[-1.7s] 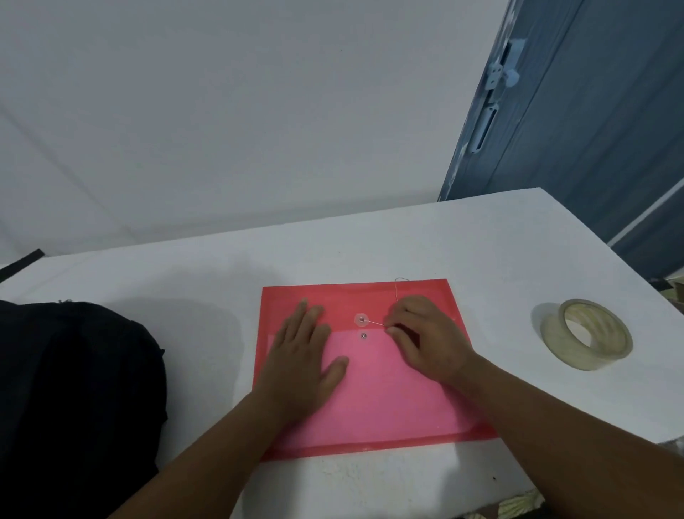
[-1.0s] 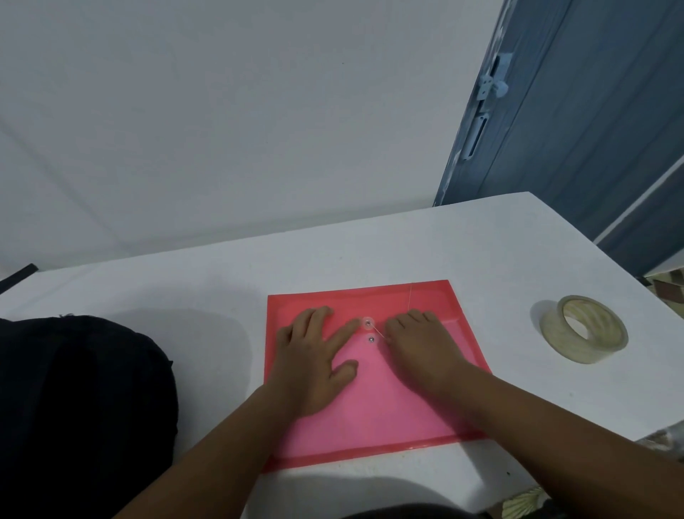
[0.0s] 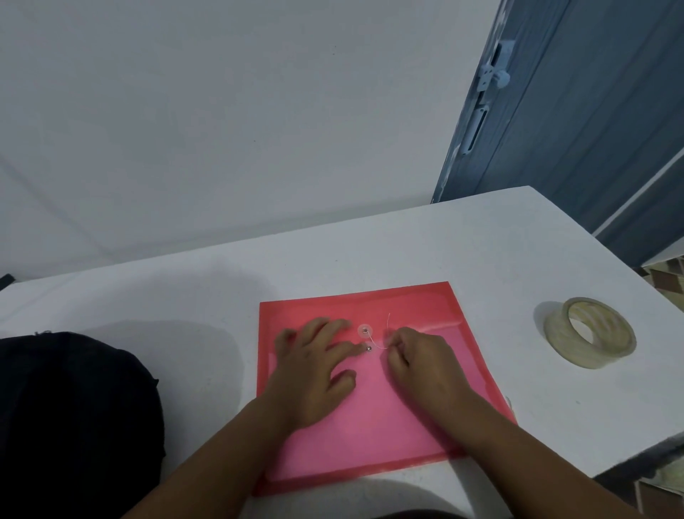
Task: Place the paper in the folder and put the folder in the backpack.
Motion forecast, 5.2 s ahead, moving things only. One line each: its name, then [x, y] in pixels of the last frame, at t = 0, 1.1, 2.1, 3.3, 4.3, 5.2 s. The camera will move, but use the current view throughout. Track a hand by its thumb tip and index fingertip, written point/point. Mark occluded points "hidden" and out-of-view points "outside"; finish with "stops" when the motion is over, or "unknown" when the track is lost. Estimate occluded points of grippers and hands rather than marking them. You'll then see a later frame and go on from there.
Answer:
left hand: [351, 371]/[364, 348] [347, 373]/[343, 333] [346, 366]/[360, 331] [346, 367]/[356, 328] [346, 372]/[327, 314] [351, 369]/[343, 318]
right hand: [393, 346]/[388, 350] [361, 363]/[362, 371] [348, 327]/[358, 317] [394, 367]/[407, 377] [362, 319]/[354, 322] [391, 352]/[398, 363]

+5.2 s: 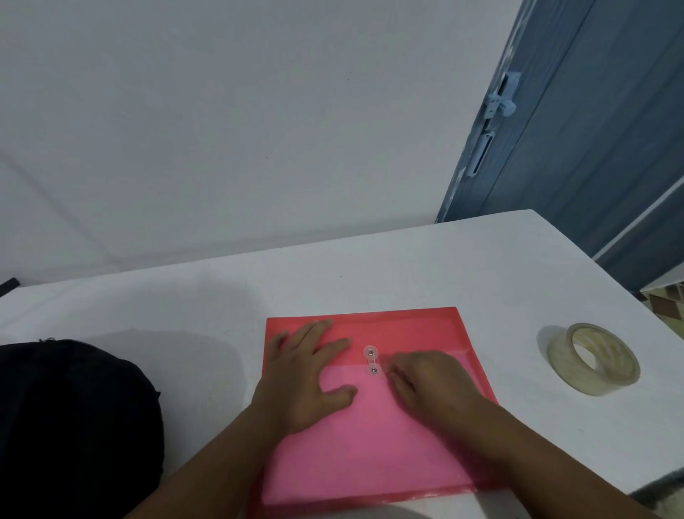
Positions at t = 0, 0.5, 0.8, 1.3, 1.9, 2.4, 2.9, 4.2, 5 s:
left hand: [355, 388]/[347, 335] [354, 388]/[346, 342] [353, 388]/[345, 338] [353, 388]/[346, 337] [353, 388]/[346, 341] [353, 388]/[347, 338] [352, 389]/[347, 342] [348, 390]/[347, 340] [302, 394]/[269, 356]
right hand: [395, 372]/[401, 383] [368, 377]/[371, 376] [375, 355]/[368, 365] [385, 367]/[390, 376] [373, 378]/[373, 374] [376, 349]/[378, 360] [365, 375]/[371, 364] [360, 367]/[364, 361] [437, 382]/[453, 353]

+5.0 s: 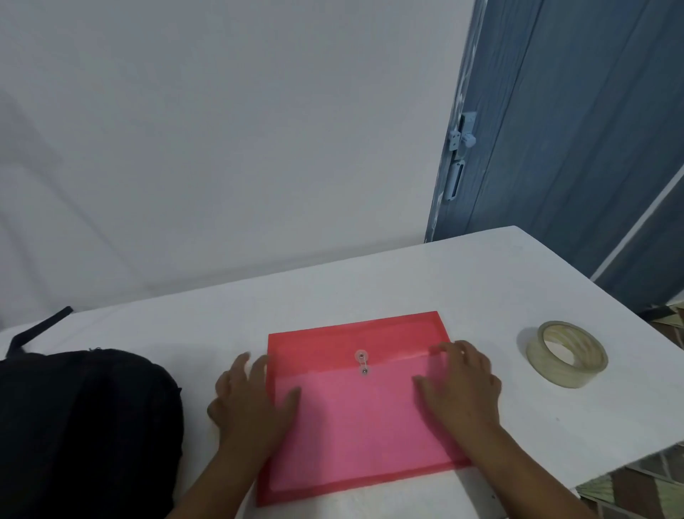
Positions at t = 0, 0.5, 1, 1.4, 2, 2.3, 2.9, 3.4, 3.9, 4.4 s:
red plastic string-tie folder: [366, 400] [368, 404] [338, 403] [323, 372] [242, 424] [227, 441] [234, 441] [226, 460] [211, 452] [117, 457]
black backpack: [85, 433] [85, 433] [85, 433] [85, 433] [85, 433] outside outside outside outside outside
left hand: [299, 388]/[272, 359] [276, 417]/[264, 374] [235, 436]/[210, 393] [130, 505]/[96, 474] [35, 505]/outside [24, 517]/[27, 494] outside outside/[11, 513] outside outside
right hand: [418, 376]/[432, 351] [438, 373]/[457, 340] [406, 348]/[393, 337] [394, 344]/[383, 333] [309, 378]/[309, 392] [296, 389]/[286, 386] [302, 377]/[292, 376] [293, 378]/[278, 375] [280, 376]/[257, 376] [218, 390]/[188, 390]

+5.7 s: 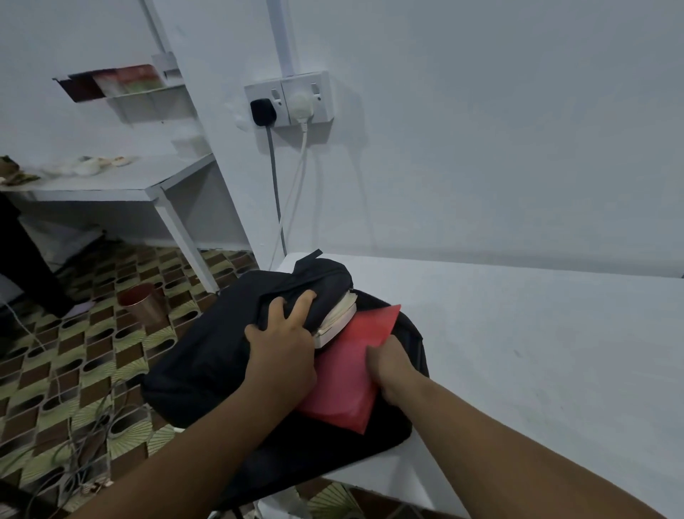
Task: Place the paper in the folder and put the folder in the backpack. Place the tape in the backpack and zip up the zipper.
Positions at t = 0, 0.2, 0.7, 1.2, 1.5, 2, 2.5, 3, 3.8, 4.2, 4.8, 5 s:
red plastic string-tie folder: [344, 369] [338, 368] [360, 376] hidden hidden hidden hidden hidden [355, 349] [355, 349] hidden hidden
roll of clear tape: hidden hidden hidden outside outside outside outside [530, 360] [340, 380] [322, 411] hidden hidden
black backpack: [267, 369] [273, 370] [281, 365] [322, 344] [322, 344] [322, 344] [322, 344] [322, 344] [288, 360] [291, 365] [302, 360] [315, 362]
left hand: [304, 355]/[302, 355] [306, 350]/[307, 357] [336, 379]/[339, 377] [444, 377]/[459, 371] [609, 395]/[620, 388] outside outside [468, 389]/[425, 362] [277, 308]/[274, 327] [304, 322]/[282, 346] [346, 384]/[336, 345] [371, 370]/[358, 329]
right hand: [367, 349]/[355, 348] [346, 348]/[342, 348] [375, 382]/[371, 368] [473, 387]/[466, 380] outside outside outside [569, 364]/[573, 358] [360, 359]/[365, 368] [323, 375]/[318, 381] [396, 334]/[382, 337] [417, 340]/[418, 322]

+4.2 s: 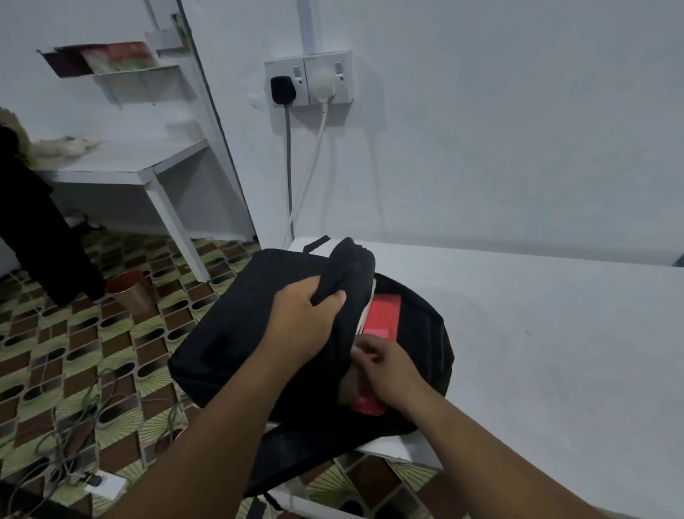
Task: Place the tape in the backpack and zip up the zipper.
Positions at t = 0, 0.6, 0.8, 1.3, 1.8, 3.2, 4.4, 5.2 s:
black backpack: [299, 348] [309, 343] [321, 346] [327, 368] [314, 391] [323, 338] [305, 339] [329, 328]
left hand: [339, 292]/[322, 313] [379, 354]/[363, 319] [400, 341]/[383, 304] [368, 253]/[364, 250] [357, 252]/[354, 269] [460, 337]/[467, 344] [463, 383]/[466, 394] [362, 386]/[362, 392]
right hand: [350, 348]/[346, 354] [427, 306]/[411, 310] [442, 315]/[442, 298] [419, 252]/[406, 249] [374, 271]/[362, 271] [486, 381]/[482, 387] [486, 374]/[476, 383] [479, 341]/[480, 352]

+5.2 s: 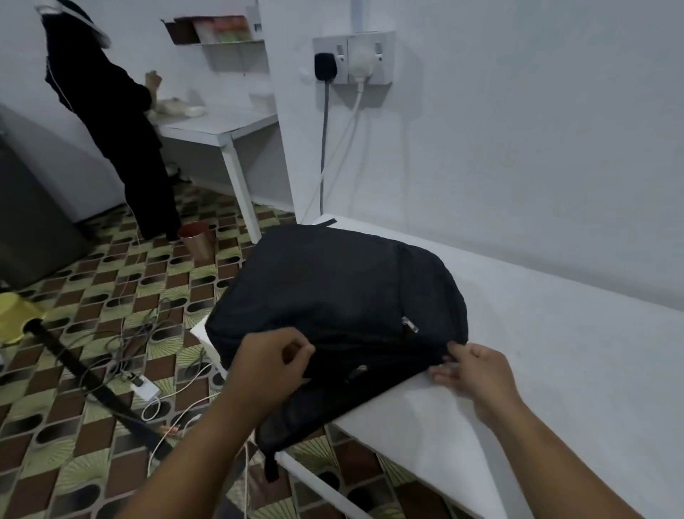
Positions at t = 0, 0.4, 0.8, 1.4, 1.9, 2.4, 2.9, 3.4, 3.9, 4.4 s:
black backpack: [337, 305] [339, 304] [327, 302] [348, 326] [418, 289] [644, 211] [624, 251] [643, 188] [604, 208] [605, 210]
left hand: [311, 349]/[309, 354] [283, 271]/[280, 262] [318, 242]/[313, 222] [346, 256]/[341, 274] [390, 241]/[385, 216] [559, 217]/[522, 161] [569, 253]/[524, 217] [571, 193]/[545, 168] [557, 213]/[518, 214] [554, 208]/[515, 213]
right hand: [450, 344]/[448, 355] [426, 304]/[450, 300] [365, 320]/[425, 344] [412, 297]/[428, 329] [486, 272]/[502, 266] outside outside outside [657, 283]/[683, 270] [673, 260]/[680, 266]

